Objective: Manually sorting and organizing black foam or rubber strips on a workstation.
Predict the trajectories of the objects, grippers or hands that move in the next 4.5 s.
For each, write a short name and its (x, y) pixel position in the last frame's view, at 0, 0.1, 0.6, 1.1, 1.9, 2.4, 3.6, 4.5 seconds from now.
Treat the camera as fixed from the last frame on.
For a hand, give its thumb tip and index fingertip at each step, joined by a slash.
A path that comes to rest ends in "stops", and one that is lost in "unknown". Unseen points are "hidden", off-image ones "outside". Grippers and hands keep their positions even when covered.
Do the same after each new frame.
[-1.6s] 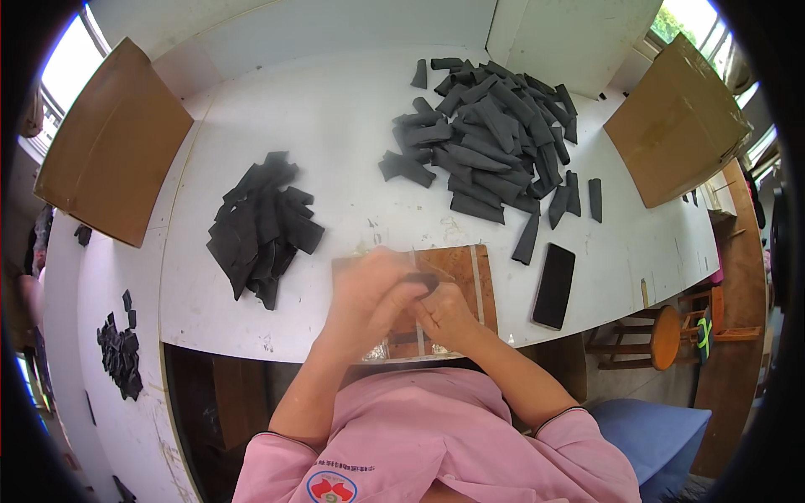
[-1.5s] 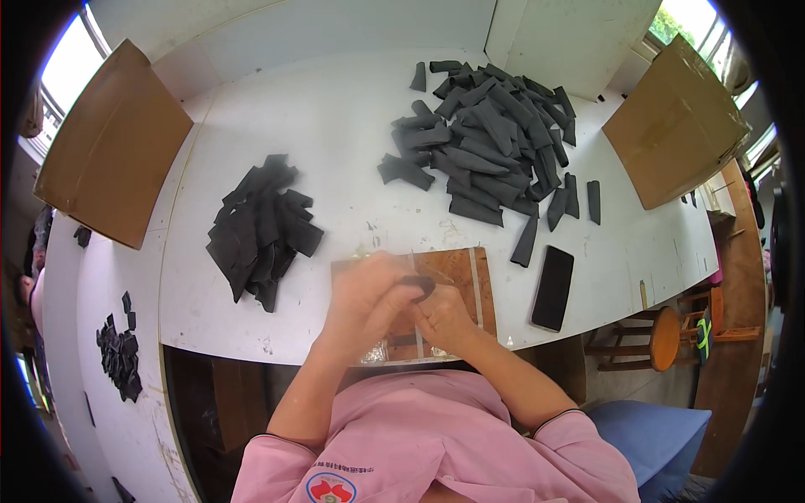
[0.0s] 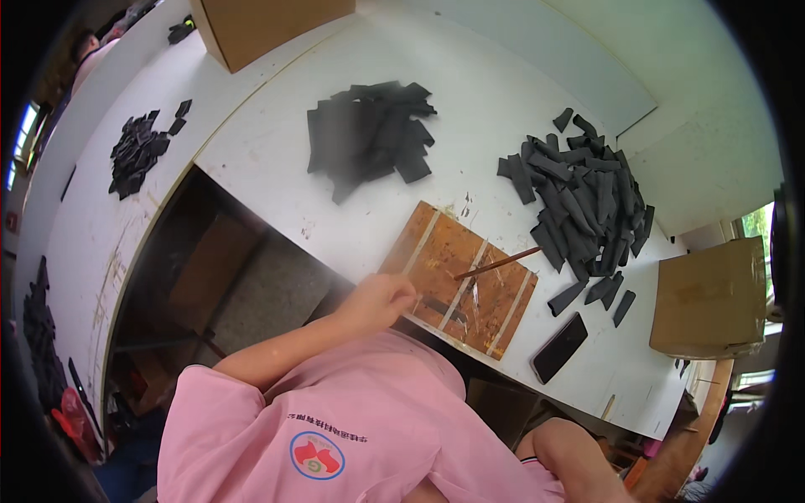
bunch of flat black fabric pieces: (400, 146) (400, 146) (400, 146) (400, 146) (416, 162) (433, 219) (454, 195) (454, 195)
black fabric sleeve: hidden hidden hidden hidden hidden hidden (442, 280) (480, 307)
left hand: (422, 301)/(422, 302) (420, 323)/(419, 322) (413, 356)/(413, 353) (434, 247)/(433, 242) (431, 164)/(435, 164) (423, 210)/(433, 190) (427, 268)/(442, 259) (461, 317)/(464, 308)

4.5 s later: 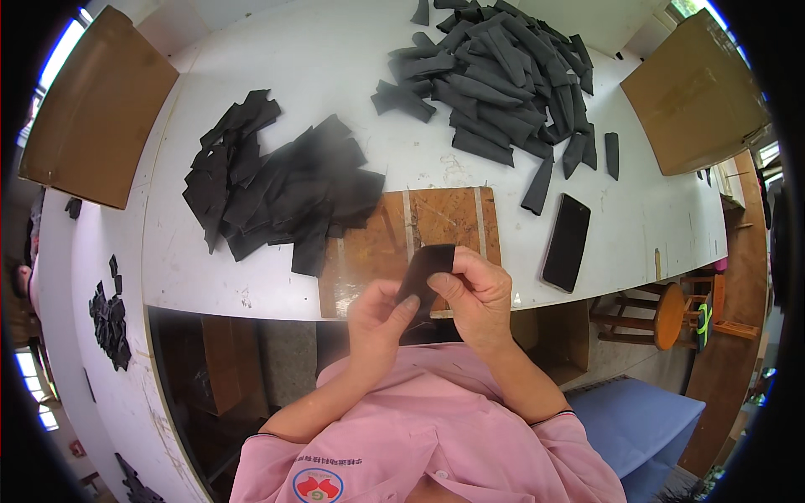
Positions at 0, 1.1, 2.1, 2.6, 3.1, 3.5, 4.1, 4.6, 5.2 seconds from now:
black fabric sleeve: (424, 277) (381, 246) (397, 315) (387, 219) (396, 227) (396, 243) (384, 228) (418, 234) (371, 233)
left hand: (413, 298)/(410, 285) (375, 281)/(372, 277) (400, 343)/(408, 285) (354, 213)/(378, 182) (363, 226)/(386, 202) (379, 243)/(379, 213) (366, 249)/(373, 228) (439, 242)/(436, 229) (312, 220)/(335, 216)
right hand: (429, 279)/(433, 272) (400, 279)/(398, 269) (418, 280)/(414, 292) (403, 188)/(406, 222) (400, 202)/(406, 231) (393, 214)/(400, 236) (402, 247)/(423, 243) (403, 259)/(404, 245) (393, 256)/(411, 242)

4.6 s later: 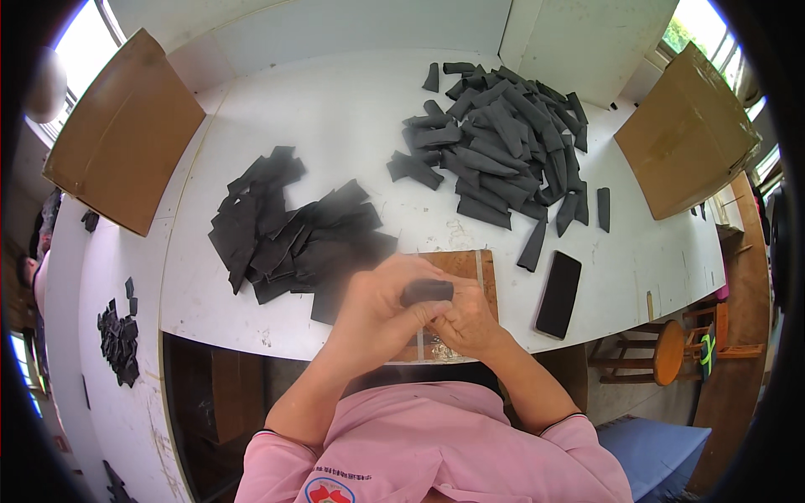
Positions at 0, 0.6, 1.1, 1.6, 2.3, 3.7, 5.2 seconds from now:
black fabric sleeve: (428, 292) (391, 290) (397, 284) hidden hidden hidden hidden
black fabric sleeve: hidden hidden hidden (334, 192) (437, 329) (403, 341) (395, 268)
left hand: (445, 298)/(443, 288) (347, 279)/(365, 276) (358, 240)/(364, 237) (325, 196)/(323, 195) (396, 376)/(396, 351) (391, 353)/(388, 345) (363, 265)/(396, 244)
right hand: (414, 312)/(415, 299) (406, 308)/(422, 298) (418, 302)/(427, 296) (430, 328)/(429, 328) (428, 324)/(426, 322) (411, 357)/(411, 350) (415, 250)/(419, 273)

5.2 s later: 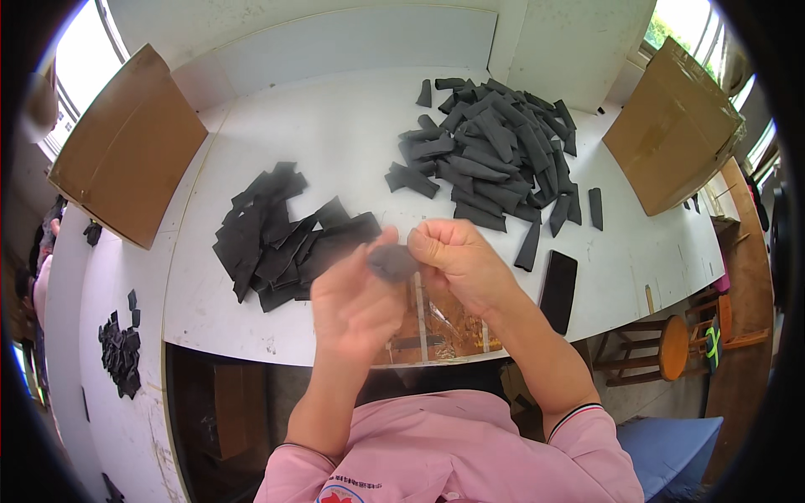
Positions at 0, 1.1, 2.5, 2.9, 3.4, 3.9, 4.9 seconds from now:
black fabric sleeve: (392, 262) (397, 284) (394, 283) (477, 94) hidden hidden hidden
black fabric sleeve: hidden hidden hidden hidden (368, 296) (431, 377) (416, 315)
left hand: (362, 259)/(392, 239) (391, 281)/(388, 259) (351, 269)/(361, 266) (321, 202)/(310, 191) (351, 292)/(352, 288) (394, 366)/(409, 352) (396, 338)/(385, 328)
right hand: (410, 243)/(416, 267) (402, 271)/(408, 287) (399, 304)/(420, 297) (458, 163)/(460, 180) (411, 368)/(428, 342) (432, 364)/(433, 357) (417, 346)/(419, 335)

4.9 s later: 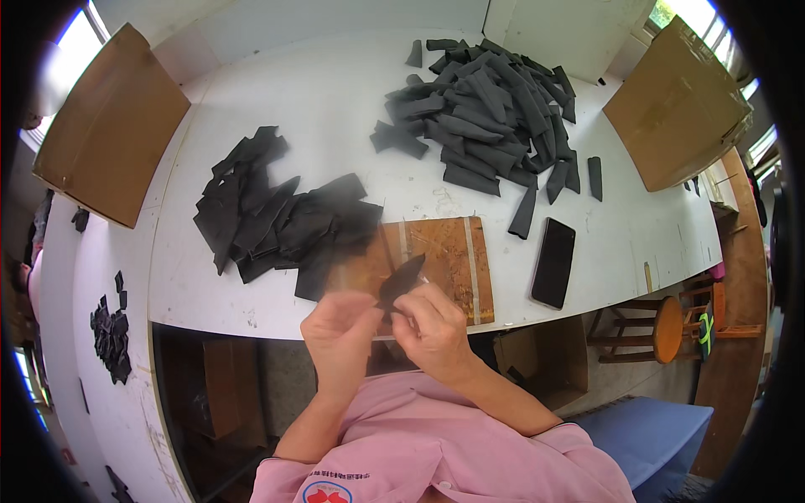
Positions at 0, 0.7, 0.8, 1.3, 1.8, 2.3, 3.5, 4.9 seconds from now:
black fabric sleeve: (399, 285) (377, 300) (372, 292) (387, 321) (378, 260) (356, 217) (393, 228) (450, 61)
left hand: (378, 311)/(366, 299) (368, 313)/(364, 293) (356, 305)/(357, 290) (390, 332)/(372, 284) (338, 256)/(366, 199) (332, 227)/(333, 217) (417, 245)/(403, 246) (333, 183)/(325, 173)
right hand: (401, 319)/(403, 307) (391, 316)/(385, 320) (385, 313)/(381, 324) (406, 293)/(402, 304) (386, 202)/(400, 233) (372, 212)/(381, 236) (397, 266)/(396, 251) (458, 131)/(444, 151)

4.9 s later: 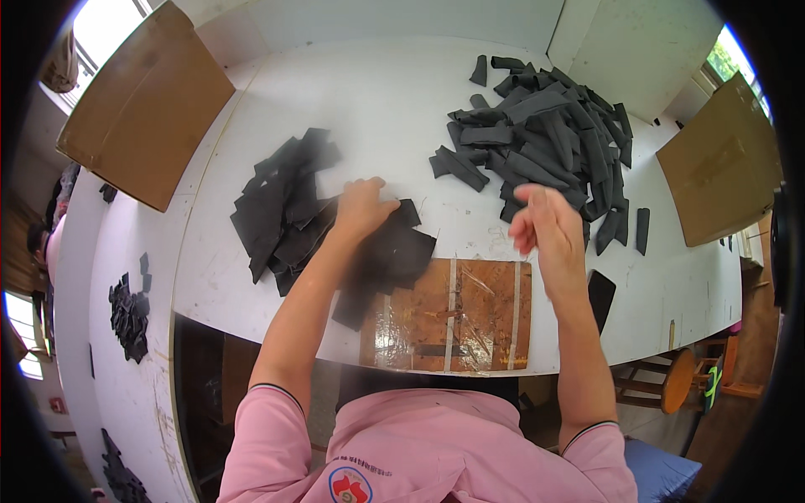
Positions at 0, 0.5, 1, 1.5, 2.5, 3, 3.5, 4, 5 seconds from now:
black fabric sleeve: (377, 211) (364, 283) (429, 345) (430, 359) (431, 358) (425, 351) (408, 326) (419, 339) (437, 340)
left hand: (384, 200)/(377, 188) (343, 266)/(348, 256) (408, 346)/(417, 356) (418, 356)/(418, 346) (417, 366)/(415, 365) (425, 370)/(416, 371) (407, 351)/(403, 345) (399, 344)/(400, 331) (430, 360)/(428, 354)
right hand: (537, 188)/(516, 201) (416, 366)/(420, 344) (441, 355)/(439, 344) (428, 369)/(440, 362) (447, 366)/(447, 357) (430, 390)/(439, 361) (434, 357)/(438, 352) (432, 351)/(428, 357) (447, 354)/(459, 348)

